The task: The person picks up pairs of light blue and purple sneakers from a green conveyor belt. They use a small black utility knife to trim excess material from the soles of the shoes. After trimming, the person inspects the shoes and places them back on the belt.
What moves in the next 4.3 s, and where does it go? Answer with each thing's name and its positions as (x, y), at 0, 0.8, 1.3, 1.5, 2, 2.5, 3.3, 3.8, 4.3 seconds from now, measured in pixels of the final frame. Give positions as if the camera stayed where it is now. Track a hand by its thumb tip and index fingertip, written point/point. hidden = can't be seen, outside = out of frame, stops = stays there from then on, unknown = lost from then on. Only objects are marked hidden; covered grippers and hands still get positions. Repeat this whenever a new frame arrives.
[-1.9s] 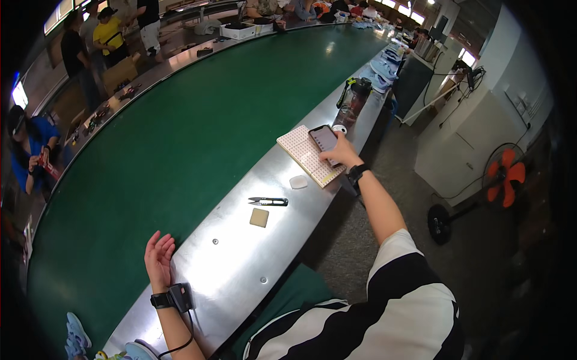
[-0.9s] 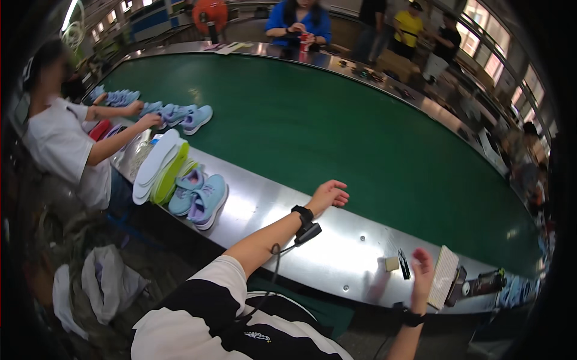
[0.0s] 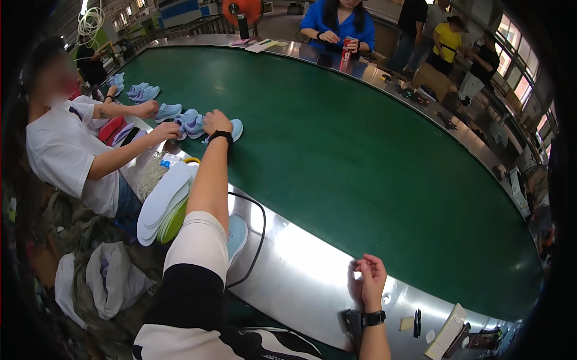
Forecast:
light blue and purple sneaker: (200, 127) (279, 119) hidden hidden hidden (318, 339) (303, 348) stops
light blue and purple sneaker: (231, 130) (291, 128) (391, 156) (447, 178) (455, 186) (333, 336) stops
left hand: (224, 120)/(216, 115) (283, 119)/(272, 117) (441, 74)/(427, 69) (433, 114)/(422, 111) (456, 121)/(438, 120) (303, 316)/(310, 302) (338, 264)/(337, 249) (393, 261)/(387, 251) (441, 308)/(442, 295)
right hand: (363, 264)/(365, 256) (352, 267)/(355, 257) outside/(163, 357) outside outside (334, 333)/(342, 325) (303, 340)/(318, 309) (204, 345)/(204, 341) (201, 290)/(194, 278)

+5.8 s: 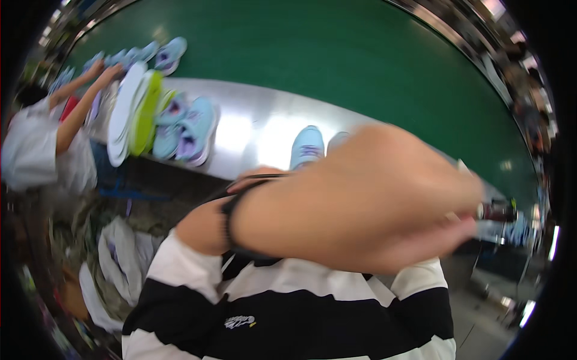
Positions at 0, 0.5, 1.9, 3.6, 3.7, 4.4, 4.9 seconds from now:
light blue and purple sneaker: (307, 151) (302, 171) (295, 166) (318, 130) (318, 129) (378, 120) (429, 42)
light blue and purple sneaker: (338, 142) (351, 161) (340, 171) (323, 171) (323, 172) (361, 146) (440, 49)
left hand: (441, 238)/(431, 223) (298, 196)/(281, 165) (290, 167)/(284, 142) (326, 178)/(330, 168) (325, 178)/(329, 169) (268, 162)/(267, 165) (263, 169)/(261, 170)
right hand: (241, 228)/(230, 215) (354, 191)/(369, 164) (355, 182)/(365, 156) (355, 155)/(357, 144) (356, 156)/(358, 144) (399, 116)/(405, 116) outside

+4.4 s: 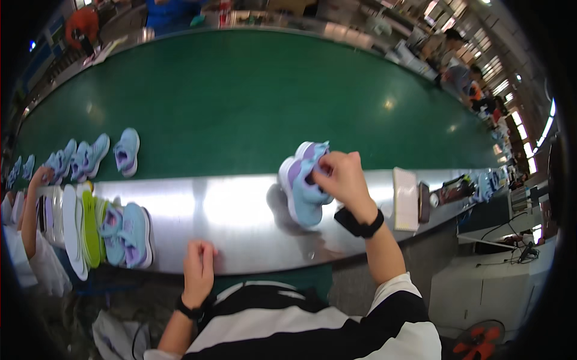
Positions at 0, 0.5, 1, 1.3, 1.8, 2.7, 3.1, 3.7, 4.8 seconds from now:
light blue and purple sneaker: (312, 159) (347, 61) (347, 61) (347, 61) (347, 61) (347, 61) (347, 61) (347, 61) hidden
light blue and purple sneaker: (301, 191) (359, 64) (359, 64) (359, 64) (359, 64) (359, 64) (359, 64) (359, 64) hidden
light blue and purple sneaker: (96, 155) (96, 155) (96, 155) (97, 153) (152, 160) (233, 233) (229, 229) (223, 229) (230, 221)
light blue and purple sneaker: (127, 151) (127, 151) (127, 151) (115, 147) (172, 145) (286, 230) (272, 227) (276, 225) (263, 217)
left hand: (208, 247)/(208, 249) (209, 249)/(208, 250) (216, 253)/(215, 250) (217, 255)/(215, 252) (209, 249)/(209, 248) (225, 250)/(221, 231) (209, 245)/(222, 228) (212, 250)/(207, 225) (215, 234)/(211, 216)
right hand: (317, 168)/(323, 165) (304, 15)/(312, 10) (135, 168)/(125, 146) (111, 164)/(98, 154) (177, 161)/(172, 156) (294, 247)/(297, 228) (281, 247)/(277, 219) (286, 249)/(293, 212) (279, 231)/(279, 213)

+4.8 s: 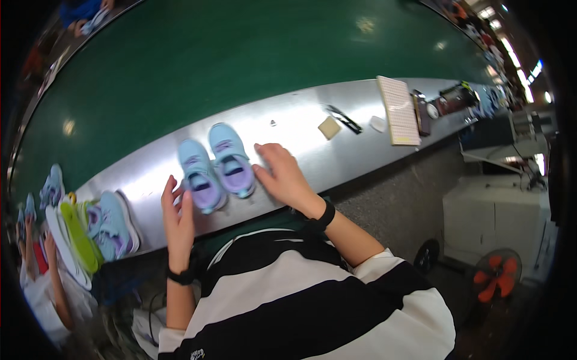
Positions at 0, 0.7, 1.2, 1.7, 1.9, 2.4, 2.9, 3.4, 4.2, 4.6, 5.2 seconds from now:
light blue and purple sneaker: (200, 175) (182, 196) (195, 203) (197, 204) (198, 205) (188, 201) (188, 196) (180, 197) (131, 246) (136, 249) (142, 260)
small black thread snips: (345, 120) (351, 113) (235, 232) (237, 234) (239, 234) (235, 234) (240, 229) (234, 228) (208, 239) (212, 241) (204, 240)
left hand: (186, 194)/(180, 176) (176, 215)/(187, 191) (187, 228)/(199, 205) (185, 228)/(200, 208) (184, 230)/(198, 211) (210, 246)/(208, 206) (206, 237)/(204, 203) (200, 237)/(196, 202) (179, 250)/(123, 204) (184, 257)/(121, 212) (192, 247)/(124, 236)
right hand: (255, 170)/(251, 149) (348, 121)/(351, 121) (244, 240)/(227, 219) (250, 239)/(231, 223) (257, 236)/(235, 224) (247, 239)/(232, 224) (255, 236)/(238, 222) (244, 235)/(232, 221) (207, 259)/(195, 216) (211, 258)/(200, 216) (206, 252)/(193, 222)

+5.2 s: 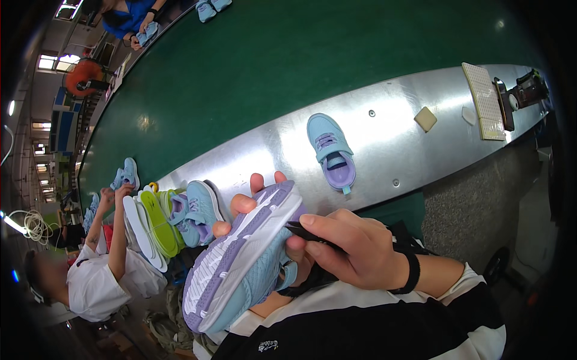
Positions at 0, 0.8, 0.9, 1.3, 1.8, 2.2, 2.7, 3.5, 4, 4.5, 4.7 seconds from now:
light blue and purple sneaker: (243, 256) (246, 256) (246, 255) (241, 249) (241, 254) (245, 265) (246, 266) (244, 256) (246, 266) (247, 274) (245, 268)
small black thread snips: (312, 235) (297, 229) (297, 230) (317, 239) (318, 241) (300, 234) (293, 233) (324, 240) (319, 248) (292, 244) (291, 240)
left hand: (298, 242)/(221, 229) (301, 240)/(231, 230) (302, 242)/(233, 229) (297, 245)/(227, 220) (300, 246)/(227, 228) (301, 243)/(225, 241) (303, 242)/(230, 241) (303, 248)/(236, 228) (306, 251)/(229, 243) (303, 252)/(227, 248) (304, 249)/(231, 244)
right hand: (312, 248)/(306, 217) (313, 239)/(303, 223) (313, 239)/(303, 223) (312, 251)/(307, 222) (313, 252)/(307, 220) (315, 246)/(303, 222) (319, 241)/(303, 229) (321, 249)/(311, 222) (316, 258)/(303, 227) (313, 251)/(298, 235) (318, 242)/(300, 236)

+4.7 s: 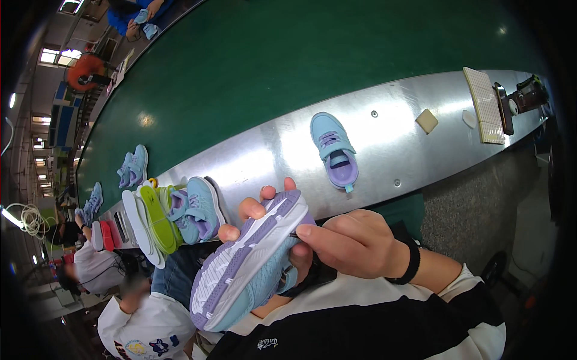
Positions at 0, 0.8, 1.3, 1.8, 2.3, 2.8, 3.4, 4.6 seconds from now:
light blue and purple sneaker: (249, 262) (247, 258) (247, 261) (253, 260) (250, 253) (250, 260) (248, 257) (242, 251)
small black thread snips: (295, 235) (326, 242) (327, 244) (327, 238) (328, 241) (321, 237) (322, 238) (316, 237)
left hand: (308, 244)/(235, 238) (304, 253)/(231, 231) (306, 254)/(230, 237) (314, 252)/(237, 237) (304, 250)/(233, 228) (304, 254)/(232, 236) (304, 250)/(229, 232) (293, 252)/(230, 222)
right hand: (321, 238)/(305, 231) (323, 252)/(313, 222) (322, 256)/(311, 225) (318, 252)/(313, 213) (322, 251)/(314, 223) (316, 251)/(306, 218) (317, 251)/(314, 222) (308, 252)/(314, 222)

